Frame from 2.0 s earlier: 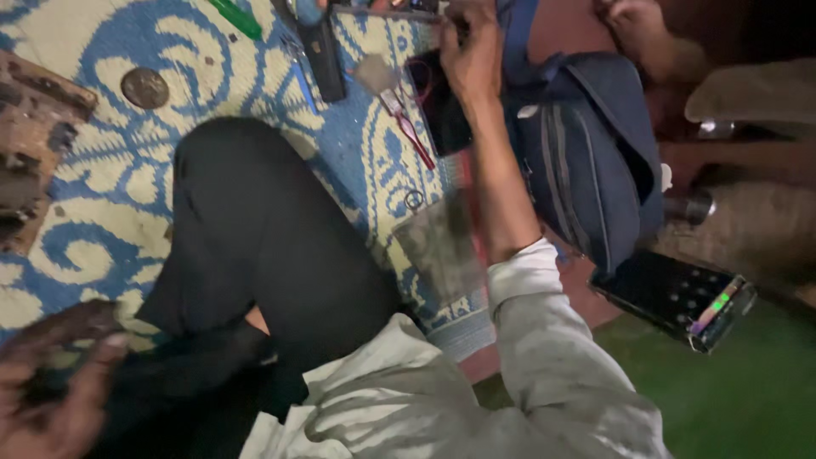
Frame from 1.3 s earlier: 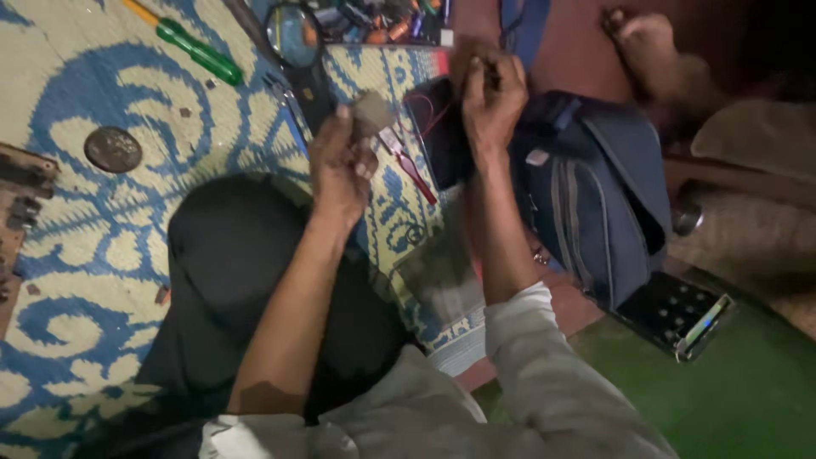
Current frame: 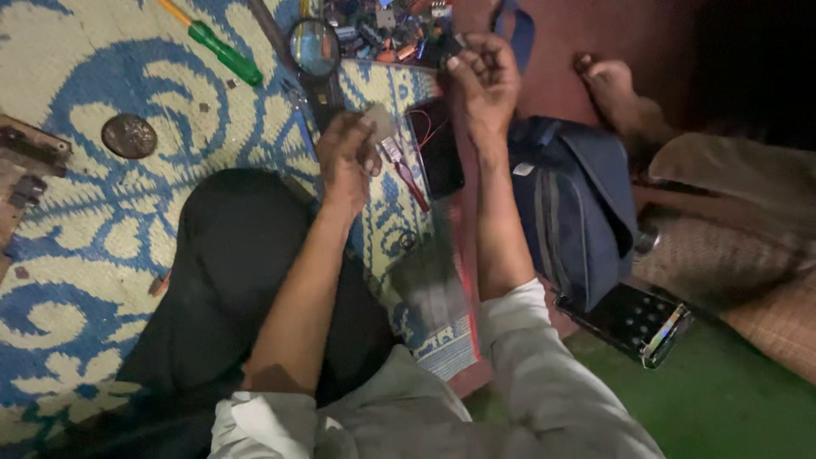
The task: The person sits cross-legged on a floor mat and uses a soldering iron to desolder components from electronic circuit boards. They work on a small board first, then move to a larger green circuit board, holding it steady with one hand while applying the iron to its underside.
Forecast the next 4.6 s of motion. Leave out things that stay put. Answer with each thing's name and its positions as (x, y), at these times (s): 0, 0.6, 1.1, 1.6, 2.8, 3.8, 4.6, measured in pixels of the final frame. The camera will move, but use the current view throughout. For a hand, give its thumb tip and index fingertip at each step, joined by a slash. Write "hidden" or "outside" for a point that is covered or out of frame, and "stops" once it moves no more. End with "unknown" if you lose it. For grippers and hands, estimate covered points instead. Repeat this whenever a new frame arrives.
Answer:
small black electronic component: (450, 48) (465, 106) hidden hidden outside outside hidden
left hand: (363, 124)/(363, 123) (358, 132)/(356, 123) (385, 119)/(384, 101) (385, 134)/(387, 120) outside outside outside
right hand: (449, 46)/(472, 18) (461, 121)/(482, 86) (443, 337)/(448, 302) (385, 345)/(365, 297) outside outside outside

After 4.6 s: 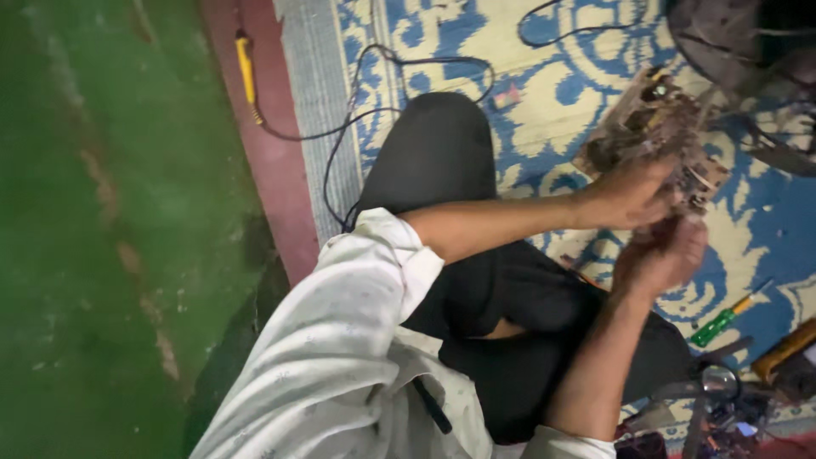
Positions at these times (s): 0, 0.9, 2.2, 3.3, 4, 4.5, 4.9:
yellow-handled soldering iron: (243, 57) (228, 32) outside (713, 351) (641, 288) (634, 286) (635, 284)
small black electronic component: hidden hidden (571, 131) (614, 157) (624, 160) stops
left hand: (693, 191)/(703, 155) (257, 34)/(246, 34) (566, 139)/(579, 128) (595, 158)/(605, 153) (613, 170)/(632, 149) (613, 173)/(625, 155) (618, 178)/(628, 158)
right hand: (695, 217)/(686, 212) (580, 247)/(583, 239) outside (728, 347)/(717, 334) (641, 271)/(650, 268) (629, 268)/(639, 271) (631, 268)/(639, 273)

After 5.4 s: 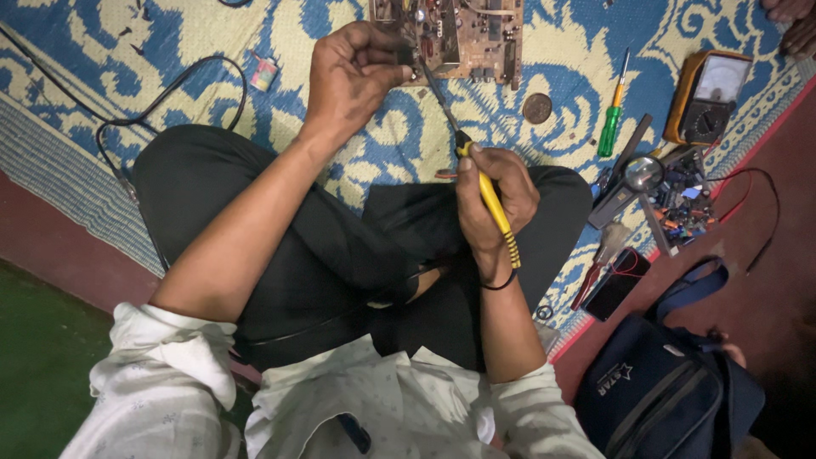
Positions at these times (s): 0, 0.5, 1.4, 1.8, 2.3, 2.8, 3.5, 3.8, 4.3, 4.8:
yellow-handled soldering iron: (478, 172) (475, 176) (457, 182) (451, 186) (564, 154) (636, 210) (593, 183) (586, 164) (582, 157) (590, 161)
small round brown flux tin: (537, 108) (537, 108) (537, 108) (537, 108) (537, 108) (537, 108) (534, 108) (564, 86) (562, 80) (567, 78)
left hand: (408, 75)/(399, 50) (407, 75)/(400, 50) (407, 78)/(397, 60) (408, 77)/(396, 58) (392, 73)/(380, 48) (381, 66)/(387, 50) (514, 131)/(526, 93) (539, 100)/(552, 73) (549, 101)/(542, 78) (550, 99)/(550, 69)
right hand: (466, 158)/(474, 158) (463, 159)/(470, 159) (445, 167)/(454, 162) (436, 167)/(446, 161) (579, 154)/(571, 161) (655, 203)/(641, 211) (610, 184)/(590, 181) (604, 167)/(587, 159) (602, 158)/(586, 152) (604, 160)/(588, 151)

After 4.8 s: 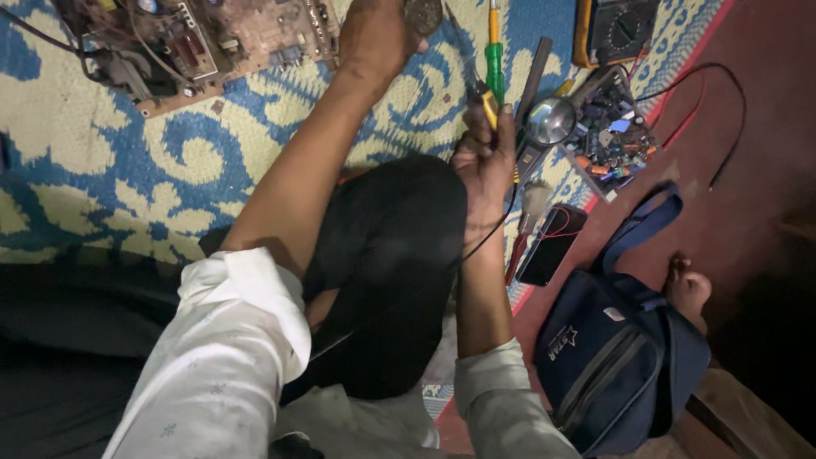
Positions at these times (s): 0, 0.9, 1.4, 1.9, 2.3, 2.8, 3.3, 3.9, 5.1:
yellow-handled soldering iron: (490, 110) (535, 128) (404, 173) (303, 189) (300, 193) (290, 199) (263, 212) (529, 146) (484, 111)
small black electronic component: hidden hidden (220, 99) (179, 40) (187, 46) (187, 53) (185, 56) (195, 62) hidden
left hand: (423, 40)/outside (437, 36)/outside (208, 107)/(211, 89) (191, 59)/(168, 24) (203, 62)/(177, 29) (200, 67)/(178, 35) (201, 71)/(181, 43) (203, 88)/(192, 60) outside/(431, 6)
right hand: (505, 106)/(486, 97) (560, 131)/(542, 116) (407, 166)/(413, 156) (287, 173)/(296, 165) (280, 178)/(289, 174) (270, 185)/(280, 184) (245, 195)/(240, 186) (553, 146)/(537, 137) (502, 110)/(479, 113)

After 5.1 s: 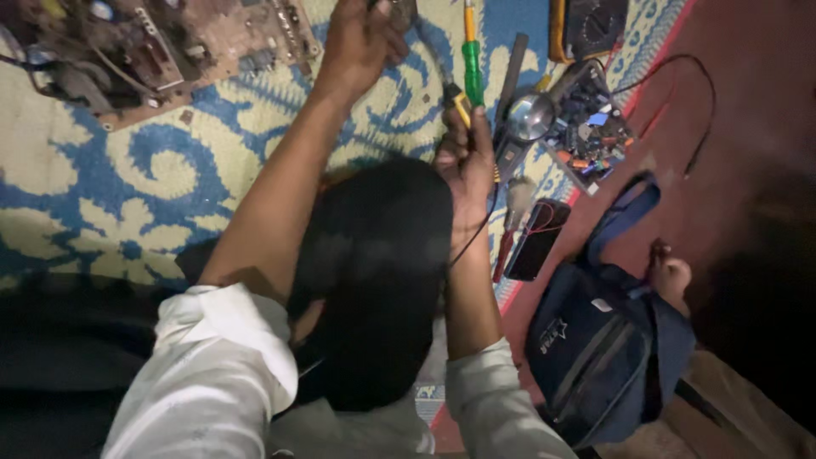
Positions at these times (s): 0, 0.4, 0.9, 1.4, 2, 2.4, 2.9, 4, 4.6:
yellow-handled soldering iron: (462, 108) (469, 108) (515, 132) (450, 176) (441, 168) (437, 169) (443, 170) (457, 107) (467, 102)
small black electronic component: hidden hidden (381, 17) (374, 55) (379, 57) (382, 59) (380, 58) (378, 27) outside
left hand: outside/(401, 3) outside (397, 21)/outside (386, 61)/(378, 34) (391, 65)/(381, 39) (392, 65)/(384, 41) (393, 62)/(383, 40) (373, 22)/(384, 14) outside
right hand: (479, 107)/(456, 111) (488, 99)/(470, 93) (541, 146)/(527, 124) (441, 163)/(450, 155) (426, 155)/(431, 143) (425, 157)/(427, 146) (431, 159)/(435, 145) (482, 106)/(461, 108) (488, 99)/(457, 102)

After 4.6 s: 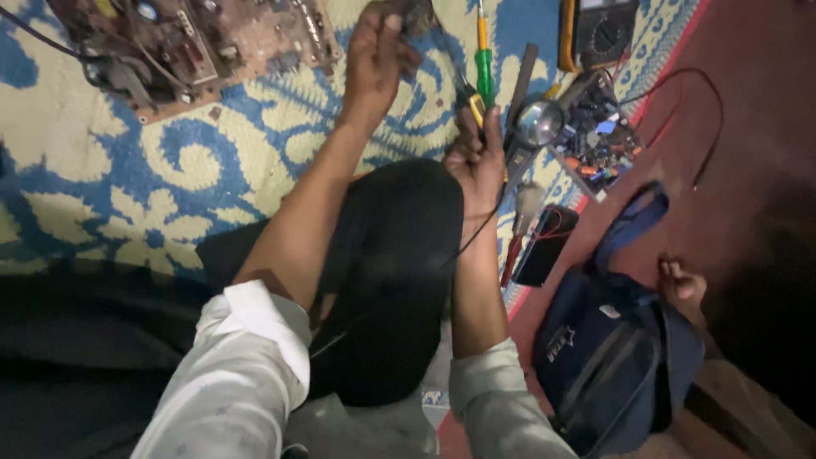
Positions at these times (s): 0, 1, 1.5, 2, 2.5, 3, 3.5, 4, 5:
yellow-handled soldering iron: (477, 110) (476, 146) (473, 145) (489, 136) (480, 113) (469, 106) (505, 138) (477, 135) (485, 135)
small black electronic component: (402, 10) (413, 34) (415, 33) (411, 23) stops
left hand: (400, 4)/outside (414, 25)/(417, 22) (417, 29)/(418, 28) (415, 24)/(415, 27) outside outside/(418, 1) (408, 16)/(413, 5) (407, 17)/(416, 12) (412, 22)/(414, 15)
right hand: (497, 106)/(467, 110) (467, 138)/(474, 120) (465, 138)/(469, 120) (478, 125)/(483, 108) (501, 115)/(481, 109) (494, 106)/(470, 102) (507, 135)/(507, 123) (469, 132)/(477, 118) (474, 128)/(482, 115)

